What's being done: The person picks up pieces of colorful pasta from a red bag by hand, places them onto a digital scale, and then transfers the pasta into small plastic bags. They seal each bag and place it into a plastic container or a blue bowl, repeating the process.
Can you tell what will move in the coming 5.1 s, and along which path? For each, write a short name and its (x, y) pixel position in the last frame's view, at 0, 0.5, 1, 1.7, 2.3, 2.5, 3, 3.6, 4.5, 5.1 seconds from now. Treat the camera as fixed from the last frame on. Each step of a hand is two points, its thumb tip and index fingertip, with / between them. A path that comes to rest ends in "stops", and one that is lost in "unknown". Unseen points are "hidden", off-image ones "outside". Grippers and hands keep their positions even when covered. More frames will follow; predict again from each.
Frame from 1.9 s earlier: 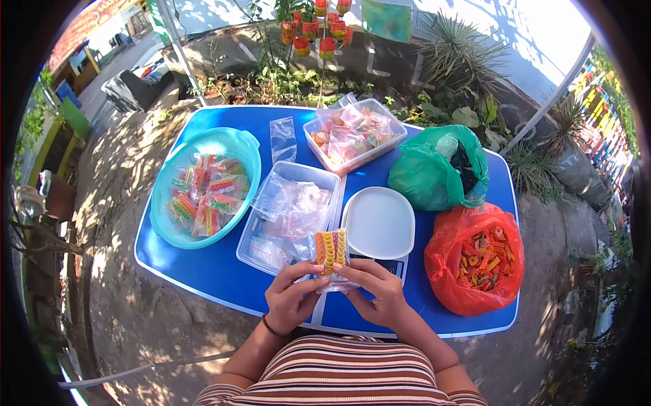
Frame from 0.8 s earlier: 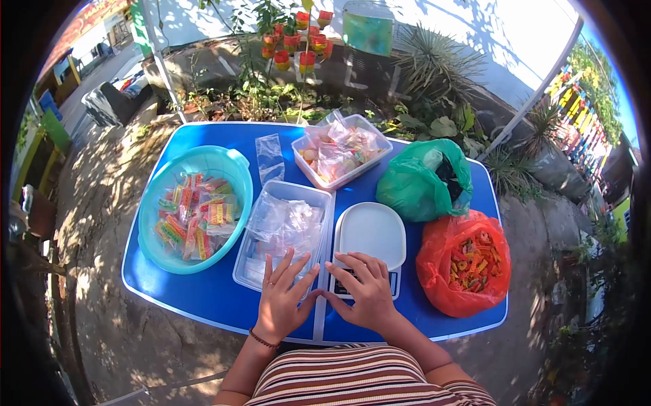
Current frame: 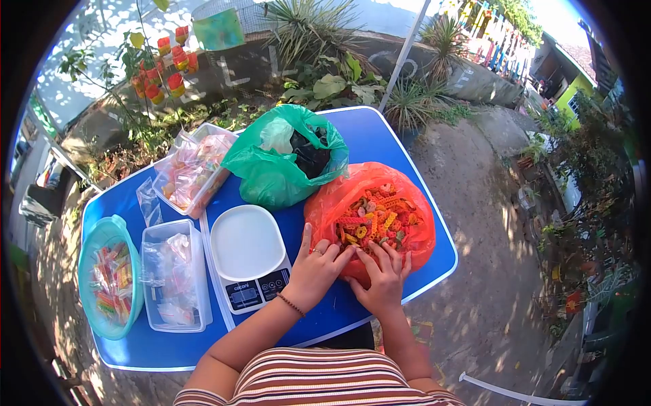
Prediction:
red plastic bag of colorful pasta: (370, 221) (352, 221) (351, 219) (348, 225) stops
pink-red lattice pasta piece: hidden hidden hidden hidden hidden hidden (270, 247) (242, 249) stops
orange lattice pasta piece: hidden hidden hidden hidden hidden hidden (277, 240) (250, 242) stops
left hand: (334, 263)/(347, 246) (303, 260)/(307, 257) (319, 240)/(325, 225) (317, 299)/(331, 289) (320, 305)/(331, 294) (307, 307)/(317, 296) (275, 304)/(276, 290) (248, 307)/(243, 295) (252, 306)/(247, 294) (240, 303)/(230, 282)
right hand: (349, 280)/(358, 252) (324, 281)/(328, 252) (332, 282)/(341, 272) (358, 235)/(348, 222) (337, 213)/(338, 206) (338, 219)/(338, 211) (271, 253)/(276, 245) (270, 236)/(267, 225) (298, 244)/(291, 231) (371, 234)/(367, 225)

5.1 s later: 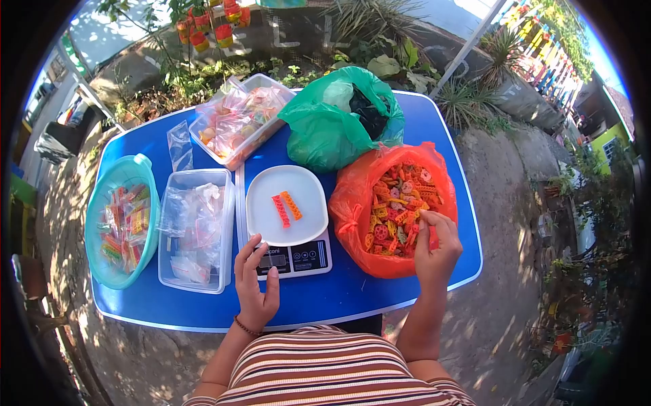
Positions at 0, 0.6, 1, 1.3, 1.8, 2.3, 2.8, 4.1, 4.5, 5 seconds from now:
red lattice pasta piece: hidden hidden hidden hidden hidden hidden hidden (302, 208) (308, 195) (308, 195)
left hand: (271, 269)/(266, 245) (352, 289)/(371, 269) (366, 301)/(391, 271) (366, 303)/(387, 273) unknown
right hand: (423, 223)/(423, 213) (409, 225)/(406, 212) (426, 225)/(427, 211) (424, 202)/(422, 192) (403, 177)/(405, 166) (428, 222)/(417, 213) (414, 185)/(410, 177) (317, 223)/(318, 215) (394, 231)/(396, 220) (407, 217)/(410, 212)

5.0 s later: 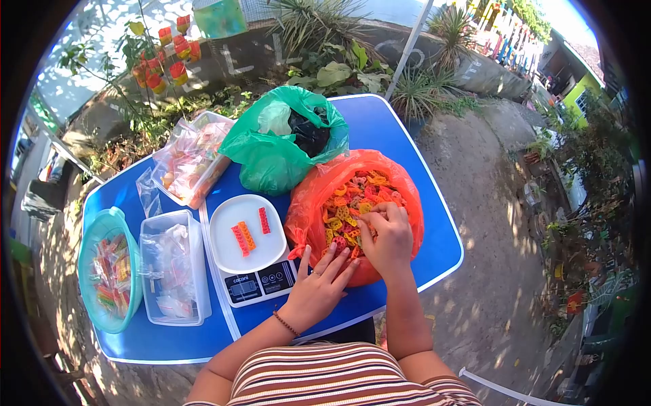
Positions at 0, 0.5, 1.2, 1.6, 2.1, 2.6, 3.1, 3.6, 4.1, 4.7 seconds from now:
yellow lattice pasta piece: hidden (370, 215) (261, 237) stops
left hand: (343, 294)/(356, 262) (342, 296)/(354, 268) (248, 286)/(238, 269) (239, 292)/(230, 275) (250, 311)/(245, 297) (251, 311)/(246, 297) (245, 308)/(240, 293) (240, 308)/(229, 292) (190, 276)/(184, 262) (260, 314)/(258, 303)
right hand: (361, 223)/(365, 217) (380, 226)/(382, 220) (260, 251)/(258, 245) (264, 265)/(261, 257) (269, 309)/(266, 303) (269, 306)/(267, 301) (289, 274)/(286, 265) (289, 265)/(289, 245) (248, 296)/(243, 292) (271, 289)/(266, 282)

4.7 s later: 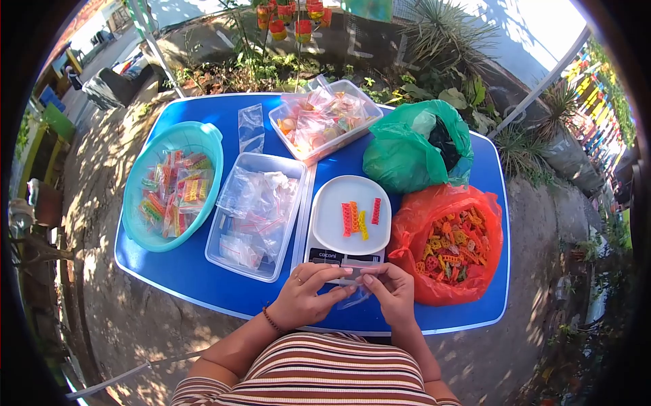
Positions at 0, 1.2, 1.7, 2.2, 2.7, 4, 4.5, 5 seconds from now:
pink-red lattice pasta piece: (346, 218) (346, 218) (346, 218) (346, 218) (346, 218) (341, 226) (352, 278) (350, 274)
orange lattice pasta piece: (354, 216) (354, 216) (354, 216) (354, 216) (355, 223) (321, 292) hidden hidden
yellow lattice pasta piece: (363, 224) (362, 236) (348, 280) (334, 282) (322, 284) (330, 294) (340, 296) (351, 298)
small clear zip bag: (351, 286) (337, 281) (345, 286) (338, 289) (328, 288) (326, 285) (343, 285) (348, 290)
left hand: (342, 298)/(350, 288) (342, 282)/(337, 274) (350, 290)/(348, 280) (335, 275)/(339, 271) (323, 265)/(330, 262) (330, 269)/(332, 262) (348, 289)/(347, 278) (338, 269)/(354, 272)
right hand: (366, 278)/(362, 270) (373, 244)/(376, 240) (361, 281)/(362, 275) (354, 261)/(356, 258) (364, 238)/(368, 230) (345, 233)/(350, 224) (375, 280)/(365, 264) (355, 275)/(358, 265)

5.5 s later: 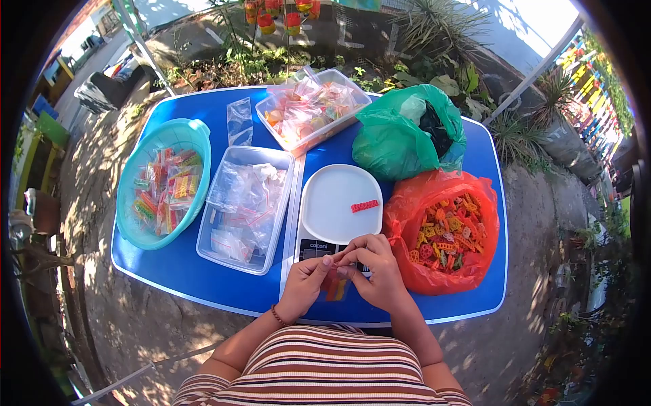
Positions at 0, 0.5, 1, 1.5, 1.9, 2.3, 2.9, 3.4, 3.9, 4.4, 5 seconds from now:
red lattice pasta piece: (364, 206) (364, 206) (364, 206) (353, 212) (347, 250) (347, 261) (346, 279) hidden hidden hidden hidden
small clear zip bag: (337, 282) (341, 261) (339, 265) (325, 274) (330, 268) (334, 282) (335, 285) (334, 284) (342, 283) (345, 272) (343, 275)
left hand: (326, 258)/(343, 261) (329, 262)/(338, 246) (322, 261)/(338, 251) (328, 258)/(333, 257) (343, 276)/(334, 259) (339, 269)/(347, 265) (341, 265)/(349, 256) (336, 268)/(346, 259) (338, 270)/(346, 261) (335, 268)/(334, 264) (341, 276)/(338, 274)
right hand: (342, 269)/(344, 262) (349, 264)/(352, 260) (353, 262)/(355, 256) (364, 227)/(355, 209) (354, 249)/(360, 234) (349, 264)/(351, 258) (352, 269)/(356, 262) (346, 279)/(349, 271) (355, 279)/(353, 272) (358, 273)/(363, 270) (347, 279)/(350, 276)

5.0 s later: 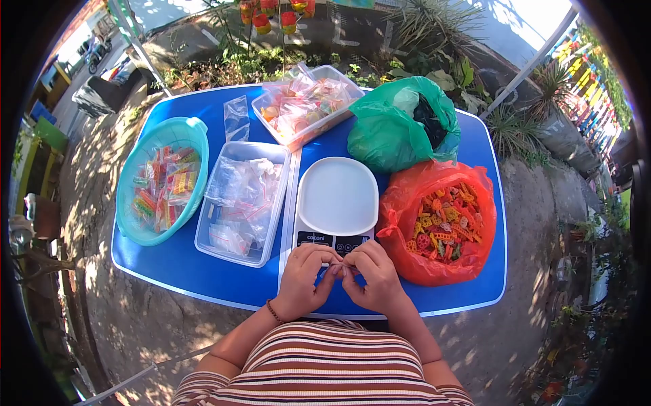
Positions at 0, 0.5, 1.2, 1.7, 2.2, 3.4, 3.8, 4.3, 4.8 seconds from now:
small clear zip bag: (341, 267) (346, 271) (287, 236) (161, 196) (161, 196) hidden hidden hidden hidden
orange ridged pasta piece: hidden hidden hidden hidden hidden hidden (421, 225) (343, 193) (343, 193)
left hand: (338, 266)/(335, 264) (339, 269)/(337, 262) (278, 262)/(271, 234) (175, 228)/(146, 205) (301, 252)/(304, 227) (407, 283)/(419, 271) (378, 260)/(385, 250) (336, 255)/(339, 245) (390, 278)/(406, 266)
right hand: (344, 269)/(346, 266) (351, 271)/(352, 265) (292, 262)/(275, 243) (187, 240)/(166, 207) (339, 244)/(338, 221) (447, 241)/(448, 235) (427, 234)/(432, 229) (357, 215)/(355, 203) (453, 239)/(456, 230)

